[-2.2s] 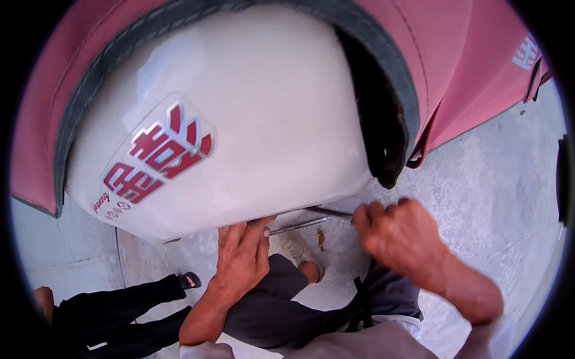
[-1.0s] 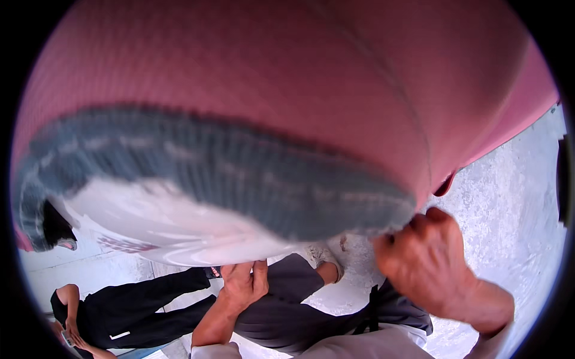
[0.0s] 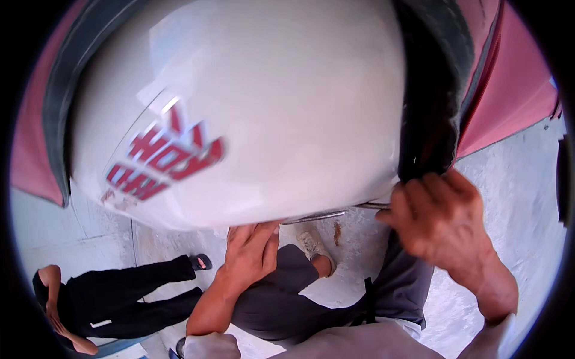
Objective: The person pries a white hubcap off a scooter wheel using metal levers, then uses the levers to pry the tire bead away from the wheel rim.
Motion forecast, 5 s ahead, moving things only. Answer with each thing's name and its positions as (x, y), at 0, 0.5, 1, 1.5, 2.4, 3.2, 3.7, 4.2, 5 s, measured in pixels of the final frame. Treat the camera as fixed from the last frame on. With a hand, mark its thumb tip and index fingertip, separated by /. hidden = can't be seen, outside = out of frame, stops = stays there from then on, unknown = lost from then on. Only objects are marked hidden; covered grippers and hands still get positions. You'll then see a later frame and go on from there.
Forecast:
dark metal tire lever: (382, 206) (360, 191) (358, 178) (363, 173) (390, 174) (377, 194) (308, 225) (323, 255) (316, 245)
left hand: (271, 232)/(283, 214) (278, 210)/(292, 197) (277, 198)/(293, 183) (285, 195)/(298, 182) (307, 195)/(315, 186) (284, 202)/(292, 189) (277, 200)/(287, 191) (258, 204)/(270, 196) (256, 210)/(260, 198)
right hand: (398, 213)/(414, 211) (371, 193)/(393, 186) (364, 180)/(386, 169) (371, 176)/(395, 167) (393, 185)/(416, 181) (417, 172)/(414, 164) (365, 142)/(332, 191) (484, 204)/(404, 233) (394, 192)/(363, 228)

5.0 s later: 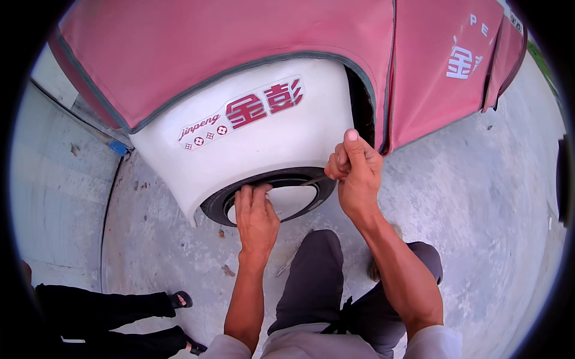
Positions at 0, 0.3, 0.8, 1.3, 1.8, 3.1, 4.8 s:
dark metal tire lever: (323, 178) (322, 174) (322, 179) (333, 177) (344, 176) (361, 162) (352, 173)
left hand: (263, 198)/(268, 188) (268, 201)/(270, 188) (283, 195)/(280, 187) (278, 193)/(278, 190) (277, 202)/(280, 195) (270, 210)/(273, 197) (270, 214)/(272, 203)
right hand: (354, 129)/(346, 163) (355, 121)/(345, 156) (358, 131)/(347, 170) (372, 125)/(366, 163) (395, 172)/(384, 198) (378, 138)/(366, 140) (395, 167)/(383, 179)

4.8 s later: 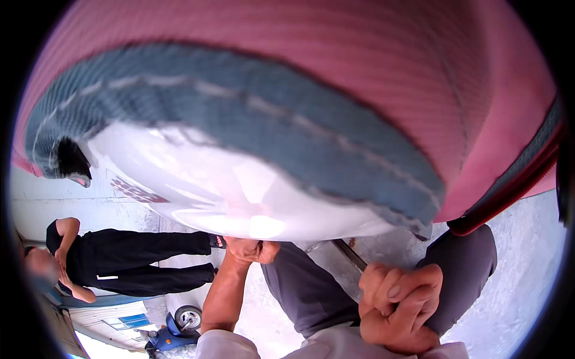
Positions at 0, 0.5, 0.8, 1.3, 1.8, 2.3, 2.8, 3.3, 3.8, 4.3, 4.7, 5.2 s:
dark metal tire lever: (356, 260) (359, 256) (360, 253) (363, 248) (358, 256) (353, 262) (369, 264) (367, 258) (365, 250) (371, 243) (421, 277) (367, 339)
left hand: (267, 230)/(272, 218) (267, 237)/(263, 222) (269, 237)/(261, 223) (273, 238)/(275, 221) (277, 256)/(276, 255) (301, 239)/(305, 229) (283, 235)/(293, 215) (246, 229)/(252, 215) (249, 226)/(257, 205) (250, 232)/(260, 218) (268, 245)/(261, 229) (263, 255)/(245, 247)
right hand: (424, 296)/(401, 291) (441, 277)/(410, 277) (454, 263)/(428, 270) (436, 262)/(405, 267) (411, 292)/(409, 293) (373, 299)/(391, 300) (386, 303)/(416, 307) (432, 250)/(394, 259) (479, 252)/(444, 243) (472, 226)/(452, 196) (504, 296)/(508, 276) (426, 352)/(412, 335)

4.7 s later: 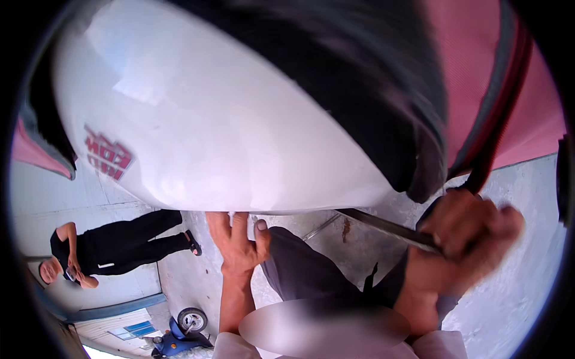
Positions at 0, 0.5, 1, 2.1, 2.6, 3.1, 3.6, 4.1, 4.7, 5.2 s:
dark metal tire lever: (404, 234) (359, 309) (340, 274) (333, 265) (341, 249) (348, 234) (373, 241) (351, 255) (346, 242) (326, 268)
white round hubcap: hidden (279, 235) (276, 228) (278, 206) (274, 211) (269, 242) (273, 237) (272, 231) (276, 220) (279, 232)
scooter wheel with black tire: hidden (272, 227) (272, 227) (271, 210) (268, 215) (265, 240) (263, 226) (267, 227) (272, 214) (265, 210)
left hand: (257, 219)/(249, 203) (254, 233)/(237, 225) (253, 228)/(240, 219) (236, 220)/(233, 211) (238, 226)/(227, 210) (301, 238)/(298, 235) (296, 228)/(288, 226) (231, 221)/(227, 211) (220, 215)/(218, 206) (223, 216)/(224, 208)
right hand: (498, 244)/(499, 223) (422, 319)/(404, 301) (365, 229)/(359, 230) (320, 219)/(353, 198) (360, 224)/(357, 212) (361, 225)/(354, 217) (384, 232)/(382, 225) (375, 247)/(380, 246) (360, 223)/(364, 223) (338, 245)/(344, 241)

